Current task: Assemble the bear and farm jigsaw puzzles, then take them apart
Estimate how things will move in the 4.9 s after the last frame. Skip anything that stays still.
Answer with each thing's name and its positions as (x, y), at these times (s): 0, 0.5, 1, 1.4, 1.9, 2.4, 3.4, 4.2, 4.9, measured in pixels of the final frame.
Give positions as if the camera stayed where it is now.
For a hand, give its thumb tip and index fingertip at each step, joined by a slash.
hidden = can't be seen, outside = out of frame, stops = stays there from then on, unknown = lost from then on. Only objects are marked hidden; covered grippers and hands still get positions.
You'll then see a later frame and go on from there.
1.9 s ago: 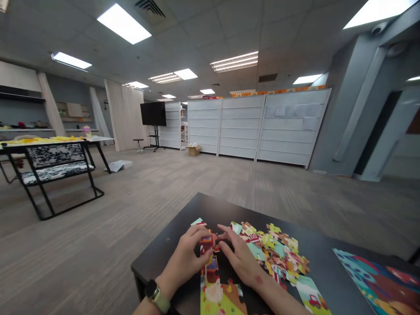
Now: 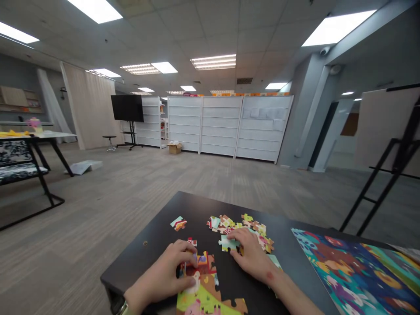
pale blue and green puzzle piece: (228, 242) (228, 242) (222, 264) (258, 233) hidden hidden hidden hidden hidden
red puzzle piece with white stripe: (249, 261) (249, 261) (249, 261) (249, 261) (249, 261) (251, 260) (210, 250) (203, 243) (201, 242)
left hand: (191, 282)/(198, 272) (195, 278)/(201, 259) (197, 288)/(204, 260) (198, 283)/(204, 260) (197, 282)/(203, 260) (197, 283)/(204, 256) (209, 254)/(209, 238) (190, 262)/(198, 247) (179, 238)/(186, 228)
right hand: (234, 251)/(227, 241) (235, 251)/(229, 244) (231, 272)/(224, 266) (257, 233)/(256, 233) (250, 253)/(243, 243) (251, 271)/(248, 254) (222, 269)/(211, 245) (209, 247)/(204, 236) (217, 249)/(208, 244)

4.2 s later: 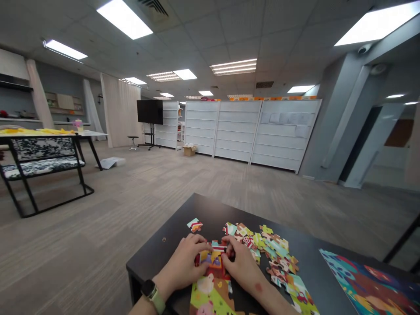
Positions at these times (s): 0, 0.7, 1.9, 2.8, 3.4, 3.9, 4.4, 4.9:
barn roof peak puzzle piece: (195, 225) (197, 222) (221, 239) (217, 238) stops
sky and red roof corner puzzle piece: (230, 229) (230, 229) (230, 229) (231, 227) (204, 232) (208, 237) hidden hidden
red barn right window puzzle piece: (247, 242) (247, 242) (247, 242) (247, 242) (247, 242) (247, 242) (251, 253) (260, 265)
left hand: (207, 266)/(216, 253) (196, 240)/(203, 231) (212, 244)/(223, 247) (230, 229)/(238, 222) (205, 232)/(201, 228) (211, 244)/(214, 239) (213, 263)/(216, 243) (209, 260)/(212, 242)
right hand: (226, 254)/(221, 243) (236, 259)/(226, 251) (251, 278)/(240, 274) (251, 284)/(237, 278) (249, 278)/(239, 276) (252, 280)/(241, 275) (260, 262)/(255, 264) (268, 270)/(258, 263)

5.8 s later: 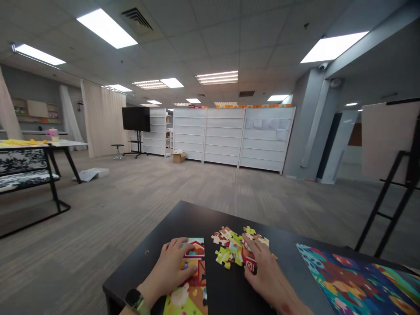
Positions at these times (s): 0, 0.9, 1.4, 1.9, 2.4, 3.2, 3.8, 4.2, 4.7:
red barn right window puzzle piece: (249, 262) (208, 248) (205, 255) (201, 252) stops
sky puzzle piece with red roof edge: hidden hidden hidden hidden hidden hidden (235, 245) (231, 246) (200, 241)
left hand: (193, 268)/(196, 248) (193, 269)/(195, 250) (192, 268)/(205, 261) (189, 270)/(201, 253) (187, 261)/(195, 251) (185, 260)/(196, 250) (184, 263)/(195, 252) (183, 265)/(190, 258) (183, 266)/(191, 257)
right hand: (251, 268)/(242, 240) (214, 249)/(216, 242) (213, 253)/(212, 252) (231, 260)/(218, 246) (221, 265)/(214, 247) outside/(262, 287) (236, 250)/(237, 250) (236, 251)/(236, 247) (207, 248)/(204, 245)

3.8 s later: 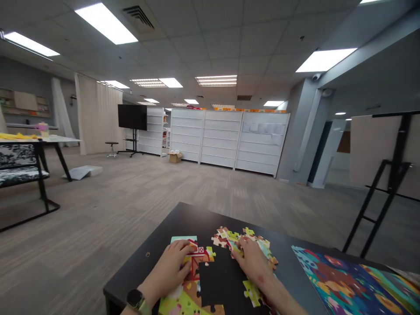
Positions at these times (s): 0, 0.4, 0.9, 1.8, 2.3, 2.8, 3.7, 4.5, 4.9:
sky puzzle piece with red roof edge: (236, 248) (234, 249) (203, 243) (198, 241) stops
farmer's face puzzle piece: hidden hidden hidden (269, 298) (272, 298) (207, 272) (199, 271) stops
brown and cream cow body puzzle piece: hidden hidden hidden (239, 254) (239, 254) (239, 254) (239, 254) (240, 271) (239, 266)
left hand: (187, 265)/(198, 254) (185, 268)/(193, 260) (186, 268)/(194, 259) (205, 262)/(208, 250) (206, 262)/(207, 252) (190, 253)/(202, 247) (196, 261)/(198, 246) stops
right hand: (237, 252)/(238, 252) (237, 254)/(237, 250) (208, 250)/(205, 247) (272, 244)/(258, 240) outside/(273, 287) (209, 269)/(215, 264) (256, 256)/(242, 244) (240, 274)/(237, 264) (262, 262)/(259, 251)

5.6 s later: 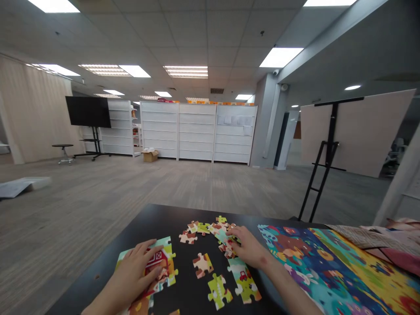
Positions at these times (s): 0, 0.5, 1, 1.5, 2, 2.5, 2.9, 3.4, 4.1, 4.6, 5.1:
pink cow face puzzle piece: (228, 249) (232, 243) (208, 253) (194, 255) (180, 257) (181, 266) stops
teal and brown farmer's legs puzzle piece: hidden hidden hidden hidden hidden (228, 243) (228, 243) (228, 243) (238, 243) (245, 237) (199, 263)
left hand: (160, 264)/(164, 248) (155, 253)/(162, 247) (161, 264)/(163, 248) (159, 266)/(162, 249) (158, 266)/(162, 249) (159, 265)/(162, 249) (159, 265)/(162, 249) (160, 265)/(163, 250) stops
right hand: (234, 245)/(227, 237) (232, 250)/(227, 239) (208, 256)/(204, 253) (184, 238)/(181, 236) (180, 254)/(182, 249) (182, 261)/(181, 251) (183, 259)/(184, 259) (184, 264)/(187, 259) (237, 247)/(236, 237) (248, 251)/(242, 229) (204, 253)/(200, 245)

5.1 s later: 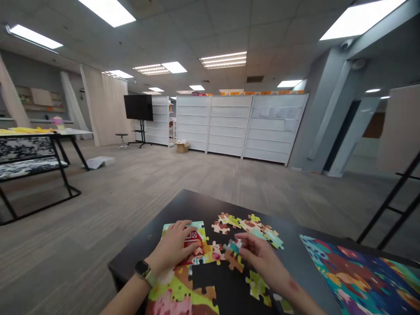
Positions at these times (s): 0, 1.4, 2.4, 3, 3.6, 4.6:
brown and cream cow body puzzle piece: hidden (239, 254) (234, 257) (229, 264) (219, 275) (229, 279)
teal and brown farmer's legs puzzle piece: (234, 255) (200, 271) stops
right hand: (240, 246)/(234, 238) (247, 258)/(243, 253) (239, 258)/(234, 256) (232, 267)/(225, 265) (224, 277)/(218, 280) (232, 300)/(228, 272)

